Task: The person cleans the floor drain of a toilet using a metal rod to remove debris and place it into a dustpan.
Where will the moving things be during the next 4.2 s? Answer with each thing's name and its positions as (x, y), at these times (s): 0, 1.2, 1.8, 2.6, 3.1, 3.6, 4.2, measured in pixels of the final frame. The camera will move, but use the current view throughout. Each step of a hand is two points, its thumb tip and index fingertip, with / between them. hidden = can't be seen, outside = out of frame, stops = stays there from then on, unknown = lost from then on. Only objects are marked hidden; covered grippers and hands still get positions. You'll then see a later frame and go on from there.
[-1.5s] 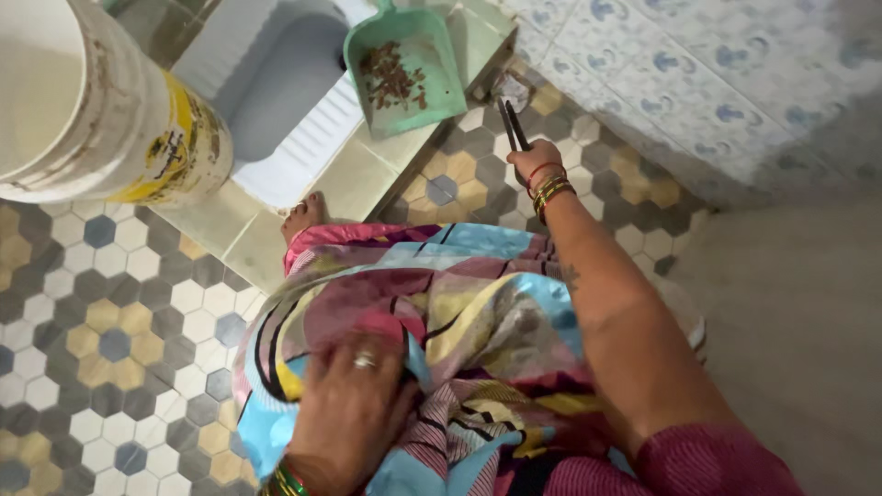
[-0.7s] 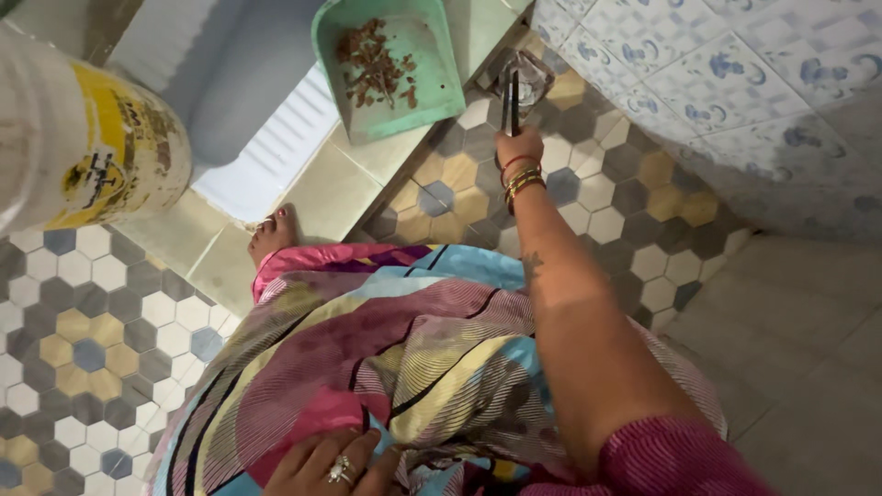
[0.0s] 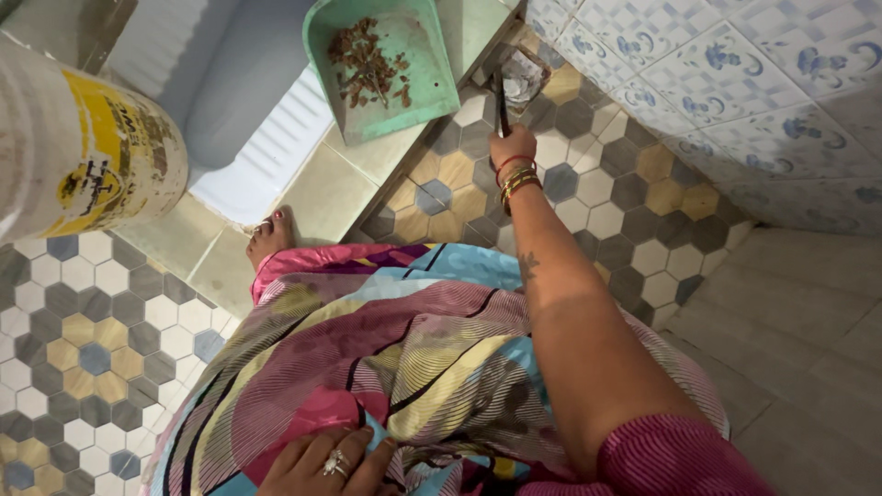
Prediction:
metal tongs: (502, 105) (494, 98) (497, 127) (500, 127) (504, 129) (476, 101) (414, 100)
left hand: (391, 486)/(383, 442) (346, 462)/(365, 423) (352, 462)/(368, 433) (349, 466)/(365, 433) (345, 465)/(362, 431) (341, 473)/(358, 429) (335, 467)/(345, 431)
right hand: (492, 131)/(504, 133) (476, 147)/(493, 137) (492, 144)/(491, 156) (493, 143)/(492, 153) (493, 144)/(494, 150) (462, 133)/(472, 129) (412, 159)/(429, 143)

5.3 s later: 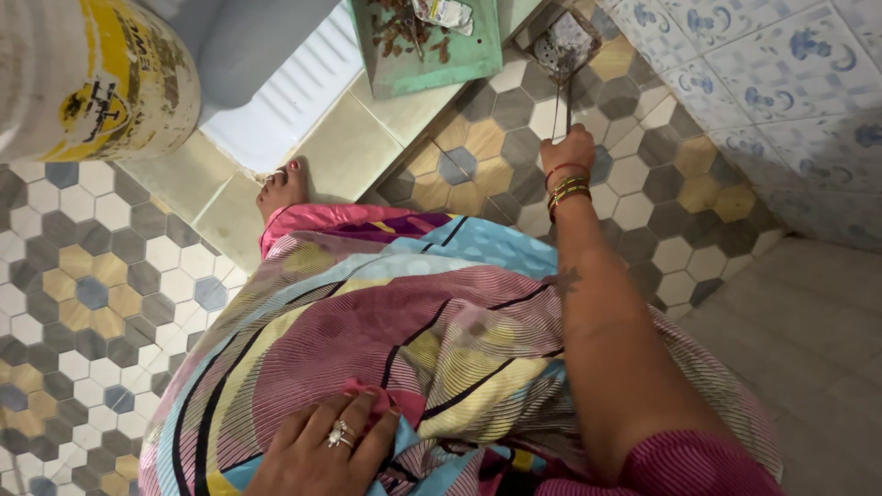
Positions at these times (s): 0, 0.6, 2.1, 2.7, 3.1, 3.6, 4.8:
metal tongs: (564, 99) (566, 94) (555, 103) (565, 92) (575, 90) (572, 89) (499, 65)
left hand: (372, 445)/(384, 408) (370, 446)/(384, 408) (365, 461)/(380, 417) (373, 447)/(387, 405) (375, 445)/(390, 405) (374, 448)/(389, 407) (368, 463)/(382, 415)
right hand: (548, 139)/(567, 135) (551, 134)/(565, 134) (535, 143)/(553, 142) (550, 130)/(570, 124) (564, 131)/(578, 122) (558, 129)/(573, 126) (490, 122)/(508, 106)

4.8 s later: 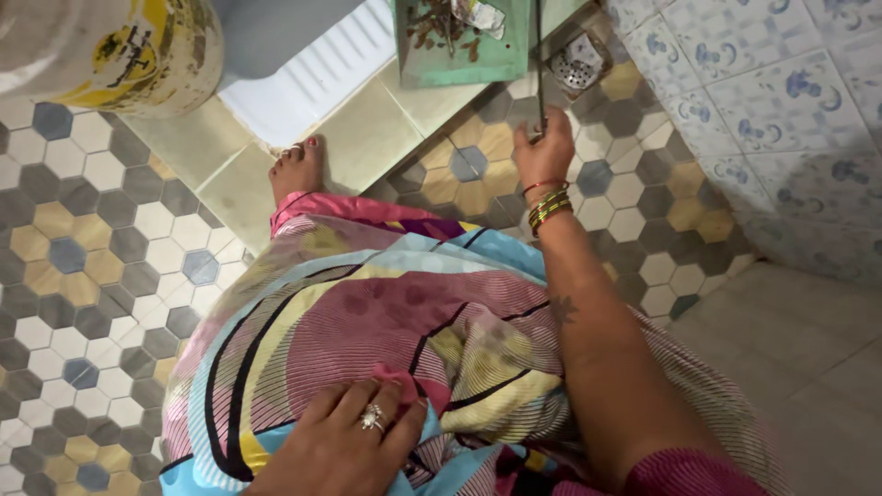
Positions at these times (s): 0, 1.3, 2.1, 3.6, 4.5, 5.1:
metal tongs: (537, 69) (485, 82) (512, 79) (595, 104) (571, 79) (500, 81)
left hand: (396, 447)/(412, 401) (396, 444)/(411, 402) (398, 444)/(415, 402) (401, 436)/(410, 403) (415, 435)/(416, 401) (409, 436)/(414, 400)
right hand: (521, 124)/(541, 110) (491, 139)/(509, 114) (504, 130)/(520, 113) (576, 140)/(592, 135) (548, 115)/(566, 106) (492, 130)/(513, 106)

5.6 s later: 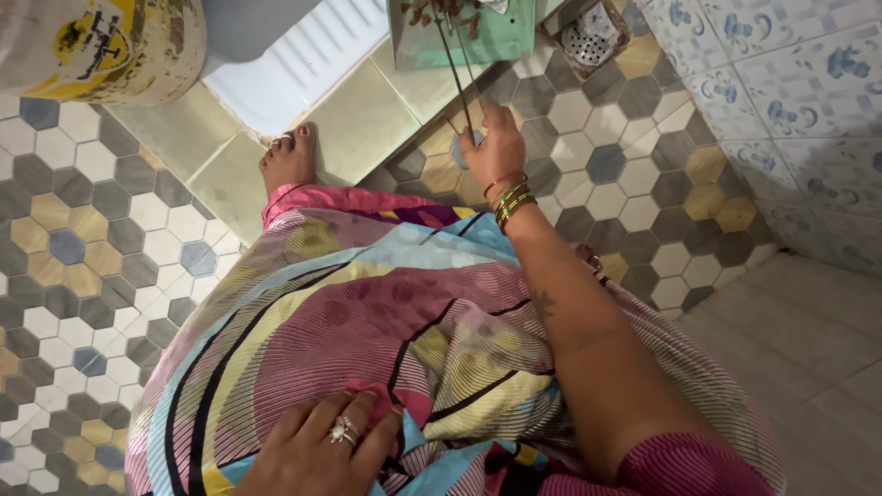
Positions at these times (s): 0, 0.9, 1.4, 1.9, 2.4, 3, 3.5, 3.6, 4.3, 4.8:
metal tongs: (458, 76) (574, 78) (588, 64) (590, 62) (589, 69) (585, 74) (575, 47) (555, 43) (487, 61) (569, 96)
crumpled white wrapper: (597, 22) (597, 22) (597, 22) (597, 22) (615, 25) hidden hidden hidden outside outside
left hand: (377, 445)/(387, 409) (370, 445)/(382, 411) (375, 439)/(382, 404) (378, 438)/(384, 403) (381, 431)/(383, 400) (374, 438)/(382, 400) (358, 458)/(376, 410) (356, 457)/(373, 411) (345, 472)/(365, 427) (360, 462)/(379, 422)
right hand: (466, 130)/(482, 102) (556, 122)/(573, 116) (576, 108)/(592, 97) (574, 102)/(587, 104) (575, 106)/(586, 112) (562, 113)/(576, 113) (550, 103)/(564, 109) (532, 99)/(546, 104) (486, 118)/(502, 112) (553, 125)/(569, 132)

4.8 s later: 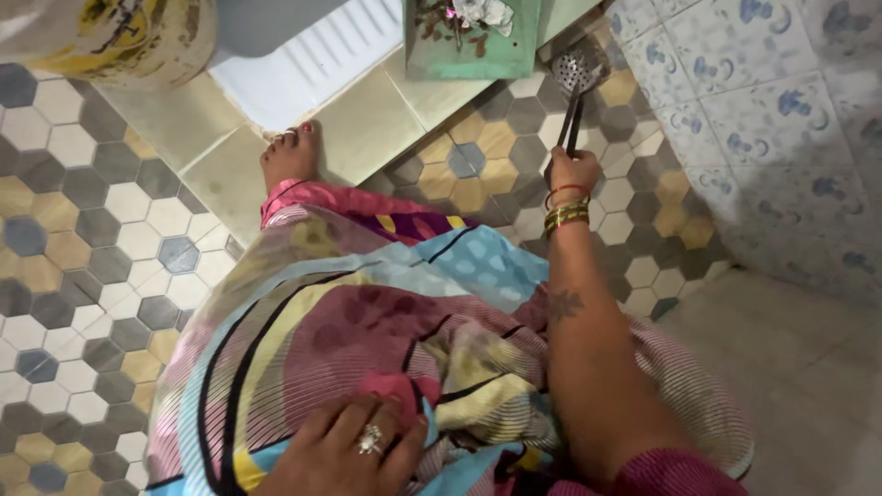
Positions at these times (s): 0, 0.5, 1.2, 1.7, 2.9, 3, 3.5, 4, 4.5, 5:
metal tongs: (572, 121) (600, 105) (589, 93) stops
right hand: (556, 147)/(569, 155) (580, 131)/(592, 140) (572, 123)/(587, 132) (569, 119)/(583, 129) (574, 130)/(586, 122) (573, 131)/(581, 130) (572, 129)/(583, 133) (573, 124)/(591, 121) (571, 126)/(583, 134) (570, 128)/(581, 135)

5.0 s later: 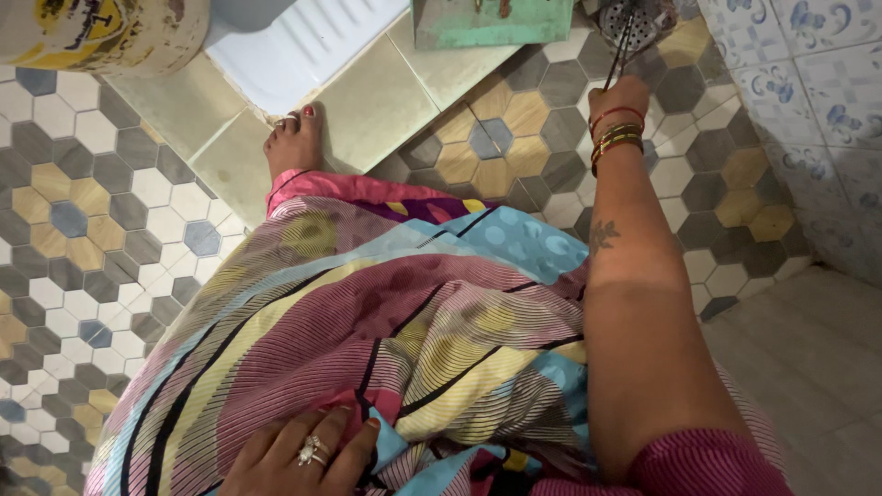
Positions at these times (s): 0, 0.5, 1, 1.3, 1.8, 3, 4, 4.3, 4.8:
metal tongs: (620, 52) (624, 59) (593, 60) (490, 44) (486, 49) (635, 65) (640, 57) (622, 57) (626, 46)
left hand: (356, 463)/(368, 417) (349, 466)/(361, 422) (335, 471)/(355, 426) (332, 479)/(355, 429) (329, 480)/(350, 434) (337, 465)/(351, 433) (338, 464)/(355, 423) stops
right hand: (597, 94)/(611, 102) (600, 94)/(615, 100) (550, 106)/(560, 111) (467, 101)/(489, 92) (468, 99)/(485, 87) (604, 95)/(621, 109) (610, 85)/(630, 96) (598, 89)/(620, 98) (604, 78)/(624, 87)

